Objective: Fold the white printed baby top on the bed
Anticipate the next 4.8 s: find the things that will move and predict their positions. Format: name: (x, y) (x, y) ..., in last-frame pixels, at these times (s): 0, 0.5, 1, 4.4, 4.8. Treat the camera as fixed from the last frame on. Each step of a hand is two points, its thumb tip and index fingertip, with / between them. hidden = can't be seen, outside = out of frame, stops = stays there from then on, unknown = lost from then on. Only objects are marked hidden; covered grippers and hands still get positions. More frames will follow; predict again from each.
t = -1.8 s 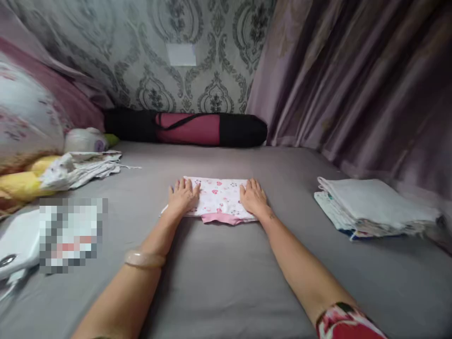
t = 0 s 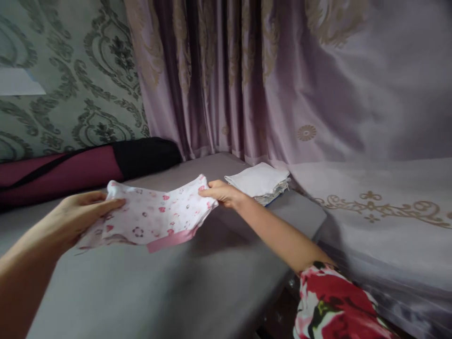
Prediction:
folded white garment with pink print and trim: (152, 217) (251, 167) (265, 167) hidden (244, 179)
right hand: (198, 196)/(199, 194) (271, 156)/(270, 153) (279, 154)/(275, 151) (190, 233)/(189, 230) (174, 229)/(174, 235)

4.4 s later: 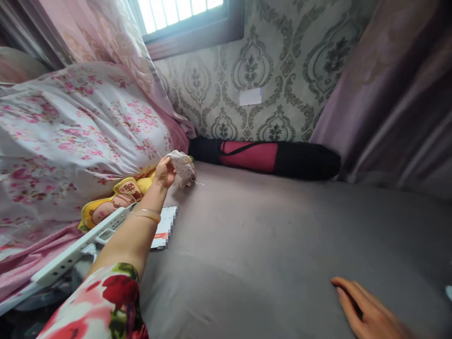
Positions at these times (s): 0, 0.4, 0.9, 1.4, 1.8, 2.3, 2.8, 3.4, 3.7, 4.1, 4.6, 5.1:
white baby top with cartoon print: (182, 169) (230, 181) (272, 203) (302, 238) (301, 239) (302, 243) (299, 245) (294, 238) (298, 238) (301, 228) (301, 244) (308, 248)
left hand: (173, 155)/(172, 158) (213, 146)/(213, 149) (270, 160)/(265, 164) (272, 200)/(273, 199) (284, 209)/(291, 199) (303, 208)/(301, 217) (308, 208)/(303, 220) (267, 197)/(269, 210) (268, 204)/(267, 208) (255, 192)/(253, 197) (258, 214)/(253, 218) (282, 224)/(284, 225)
right hand: (340, 295)/(332, 283) (326, 274)/(317, 276) (297, 206)/(292, 202) (335, 196)/(327, 202) (330, 202)/(318, 204) (336, 219)/(334, 229) (307, 213)/(301, 214) (325, 205)/(325, 208) (334, 205)/(334, 207) (360, 206)/(358, 208) (352, 226)/(350, 228) (357, 231)/(358, 236)

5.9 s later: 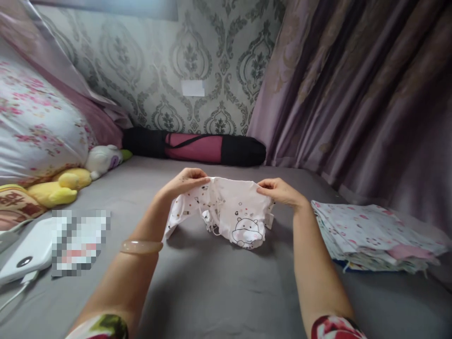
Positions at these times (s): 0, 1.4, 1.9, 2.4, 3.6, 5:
white baby top with cartoon print: (227, 207) (218, 181) (218, 196) (218, 207) (227, 187) (219, 221)
left hand: (211, 181)/(207, 184) (194, 146)/(192, 148) (201, 171)/(195, 172) (202, 171)/(200, 173) (200, 157)/(201, 157) (197, 189)/(196, 192)
right hand: (255, 191)/(254, 191) (254, 154)/(253, 159) (251, 186)/(250, 187) (248, 180)/(249, 181) (256, 156)/(250, 159) (238, 192)/(240, 195)

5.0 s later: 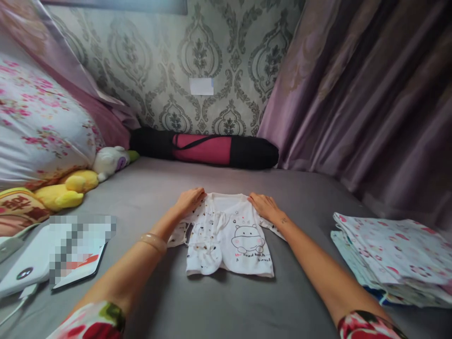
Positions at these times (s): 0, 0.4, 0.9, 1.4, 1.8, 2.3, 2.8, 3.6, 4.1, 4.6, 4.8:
white baby top with cartoon print: (229, 234) (226, 217) (226, 218) (231, 216) (227, 217) (228, 216) (226, 216) (230, 218) (222, 217) stops
left hand: (205, 195)/(204, 198) (207, 185)/(206, 188) (212, 185)/(209, 187) (228, 197)/(225, 193) (243, 224)/(245, 219) (247, 229)/(243, 217) (247, 229)/(242, 218) (236, 209)/(237, 206) (177, 210)/(170, 211) (173, 211)/(176, 210) (168, 203)/(173, 200)
right hand: (249, 199)/(251, 202) (246, 190)/(247, 192) (240, 187)/(240, 188) (261, 189)/(261, 200) (281, 210)/(283, 214) (289, 208)/(287, 204) (284, 205)/(278, 198) (240, 197)/(244, 190) (232, 196)/(240, 188) (202, 191)/(200, 185) (203, 194)/(201, 185)

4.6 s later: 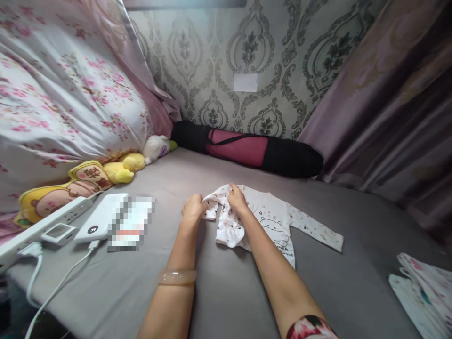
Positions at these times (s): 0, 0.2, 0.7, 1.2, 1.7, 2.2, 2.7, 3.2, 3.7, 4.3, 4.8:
left hand: (203, 205)/(205, 204) (199, 196)/(204, 194) (199, 195)/(201, 187) (191, 186)/(185, 186) (188, 183)/(185, 180) (214, 195)/(212, 187) (214, 200)/(213, 195) (238, 235)/(238, 231) (234, 225)/(230, 232) (255, 233)/(257, 239) (247, 257)/(247, 259)
right hand: (232, 191)/(230, 184) (233, 194)/(230, 184) (221, 194)/(227, 187) (220, 195)/(226, 187) (220, 196)/(226, 187) (221, 197)/(228, 187) (241, 179)/(232, 179) (246, 239)/(247, 236) (254, 234)/(252, 238) (260, 218)/(259, 223) (251, 236)/(252, 244)

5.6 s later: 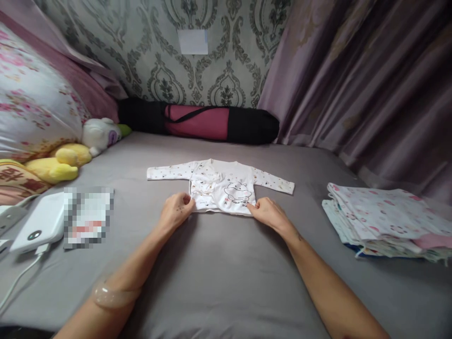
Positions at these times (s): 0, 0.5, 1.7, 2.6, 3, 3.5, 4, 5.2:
left hand: (195, 200)/(191, 204) (186, 203)/(185, 196) (207, 214)/(212, 213) (210, 176)/(215, 175) (211, 177)/(216, 176) (219, 173)/(221, 177) (218, 175)/(215, 171) (192, 192)/(187, 193)
right hand: (249, 205)/(259, 216) (254, 210)/(262, 215) (213, 210)/(216, 193) (224, 170)/(220, 171) (224, 173)/(222, 173) (225, 169)/(222, 169) (221, 174)/(222, 171) (211, 182)/(206, 182)

